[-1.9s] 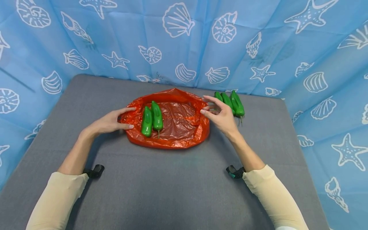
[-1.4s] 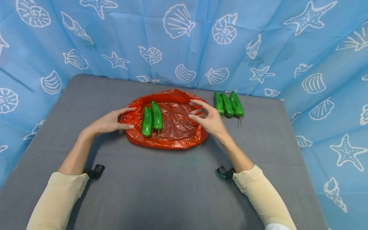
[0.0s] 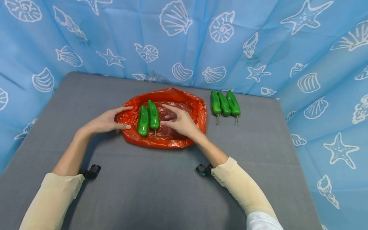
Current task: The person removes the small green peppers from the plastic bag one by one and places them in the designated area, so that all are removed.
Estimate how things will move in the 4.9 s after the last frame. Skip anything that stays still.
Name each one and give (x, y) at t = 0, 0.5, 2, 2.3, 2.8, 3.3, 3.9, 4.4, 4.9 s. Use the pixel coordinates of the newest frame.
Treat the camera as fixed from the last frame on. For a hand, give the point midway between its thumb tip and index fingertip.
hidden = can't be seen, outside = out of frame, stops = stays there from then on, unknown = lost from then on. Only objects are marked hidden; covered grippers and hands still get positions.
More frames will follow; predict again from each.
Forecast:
small green pepper: (154, 116) (154, 116) (156, 114) (159, 112) (166, 109) (176, 107) (189, 109) (200, 111) (209, 113)
right hand: (165, 114) (158, 116) (158, 116) (161, 115) (169, 113) (179, 111) (192, 112) (202, 114) (211, 117)

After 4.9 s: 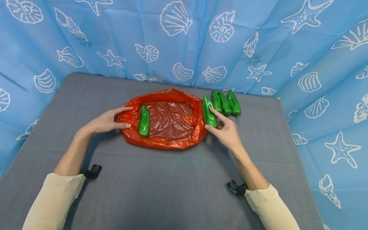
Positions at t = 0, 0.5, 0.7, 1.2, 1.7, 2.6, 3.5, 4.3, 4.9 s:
small green pepper: (209, 113) (219, 118) (223, 121) (226, 125) stops
right hand: (211, 117) (221, 123) (224, 125) (228, 129) (229, 131) (229, 128) (216, 121) (198, 118) (186, 118)

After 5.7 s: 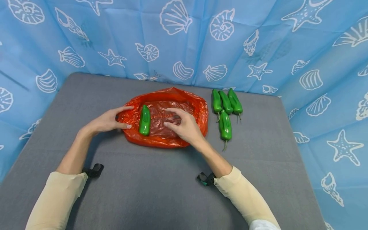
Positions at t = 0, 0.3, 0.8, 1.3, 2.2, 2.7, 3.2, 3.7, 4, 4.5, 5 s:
small green pepper: (145, 121) (145, 121) (145, 121) (145, 121) (144, 120) (144, 119) (144, 119) (145, 121) (144, 122) (147, 119) (152, 115)
right hand: (167, 117) (162, 115) (157, 115) (151, 116) (144, 119) (143, 120) (144, 121) (144, 120) (142, 122) (146, 119) (152, 114)

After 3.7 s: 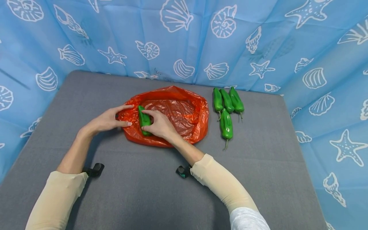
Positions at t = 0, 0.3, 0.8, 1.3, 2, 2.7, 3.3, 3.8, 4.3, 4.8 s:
small green pepper: (145, 120) (144, 120) (147, 117) (152, 113) (168, 110) (185, 110) (207, 111) (220, 115) (232, 119) (239, 123)
right hand: (145, 119) (142, 121) (146, 118) (152, 113) (168, 109) (186, 108) (209, 110) (223, 113) (235, 118) (241, 122)

